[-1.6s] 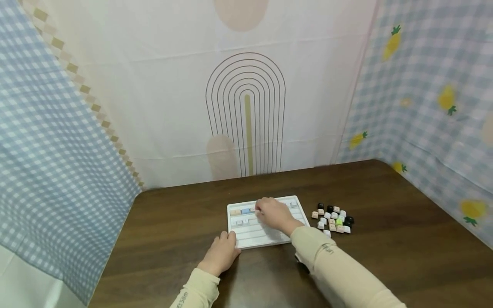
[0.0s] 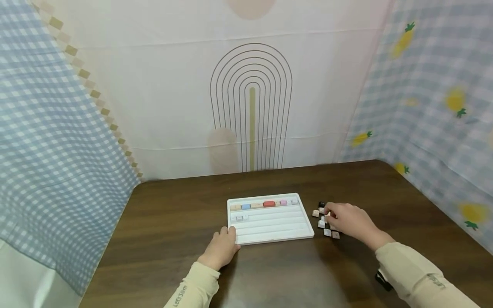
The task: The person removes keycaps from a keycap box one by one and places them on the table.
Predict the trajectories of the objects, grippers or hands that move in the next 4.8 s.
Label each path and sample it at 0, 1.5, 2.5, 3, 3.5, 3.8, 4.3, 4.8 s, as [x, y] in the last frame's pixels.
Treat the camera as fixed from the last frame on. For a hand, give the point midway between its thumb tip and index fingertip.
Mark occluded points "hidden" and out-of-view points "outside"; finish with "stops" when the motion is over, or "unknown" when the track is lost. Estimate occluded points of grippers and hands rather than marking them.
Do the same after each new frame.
white keycap: [246, 217] [262, 209] [346, 232] stops
right hand: [324, 217] [261, 210] [345, 233] [342, 226] [278, 205] [246, 212] [240, 215] [242, 212]

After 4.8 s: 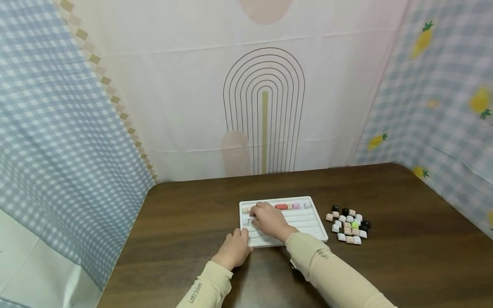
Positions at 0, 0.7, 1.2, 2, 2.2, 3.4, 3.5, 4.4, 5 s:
white keycap with gray print: [253, 217] [336, 218] [368, 241] stops
white keycap: [245, 222] [245, 222] [245, 222] [245, 222] [245, 222] [246, 219] [246, 219] [355, 213] [370, 238]
right hand: [255, 218] [334, 220] [365, 241] [357, 230] [326, 219] [250, 220] [249, 219] [353, 215] [370, 240]

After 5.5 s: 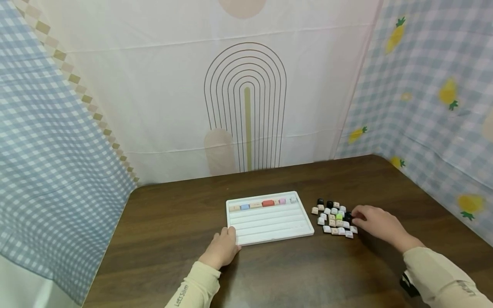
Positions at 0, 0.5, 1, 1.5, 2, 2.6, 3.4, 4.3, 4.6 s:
white keycap with gray print: [293, 200] [293, 200] [293, 200] [293, 199] [333, 187] [344, 203] stops
right hand: [352, 220] [310, 196] [295, 201] [294, 197] [331, 188] [343, 203] [299, 195] [289, 201] [293, 194]

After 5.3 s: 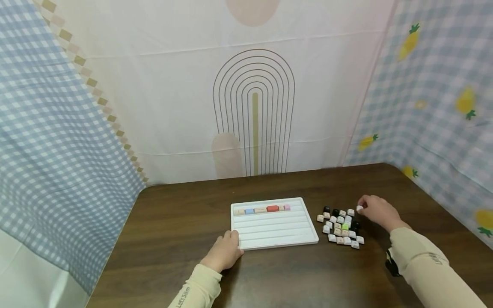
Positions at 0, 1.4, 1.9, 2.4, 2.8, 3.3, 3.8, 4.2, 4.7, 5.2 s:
pink keycap: [287, 207] [287, 207] [287, 207] [291, 204] [334, 199] [367, 225] [362, 225] stops
right hand: [358, 209] [296, 204] [288, 208] [292, 205] [333, 200] [366, 225] [362, 219] [321, 199] [283, 208] [283, 209]

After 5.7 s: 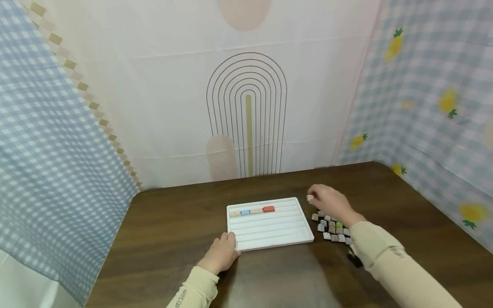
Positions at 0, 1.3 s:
small peach keycap: [310, 198] [356, 231]

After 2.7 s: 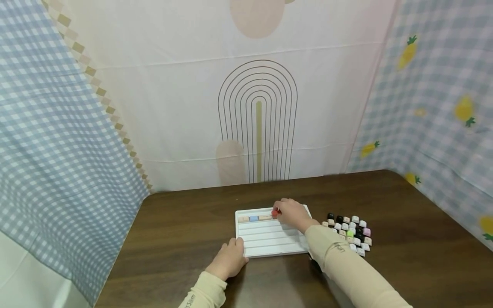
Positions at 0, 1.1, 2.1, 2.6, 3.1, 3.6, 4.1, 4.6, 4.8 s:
wide red keycap: [276, 213] [381, 231] [374, 231] stops
wide beige keycap: [265, 217] [265, 217] [265, 217] [265, 217] [263, 217] [263, 217] [311, 198] [386, 239] [380, 245]
right hand: [279, 213] [382, 231] unknown

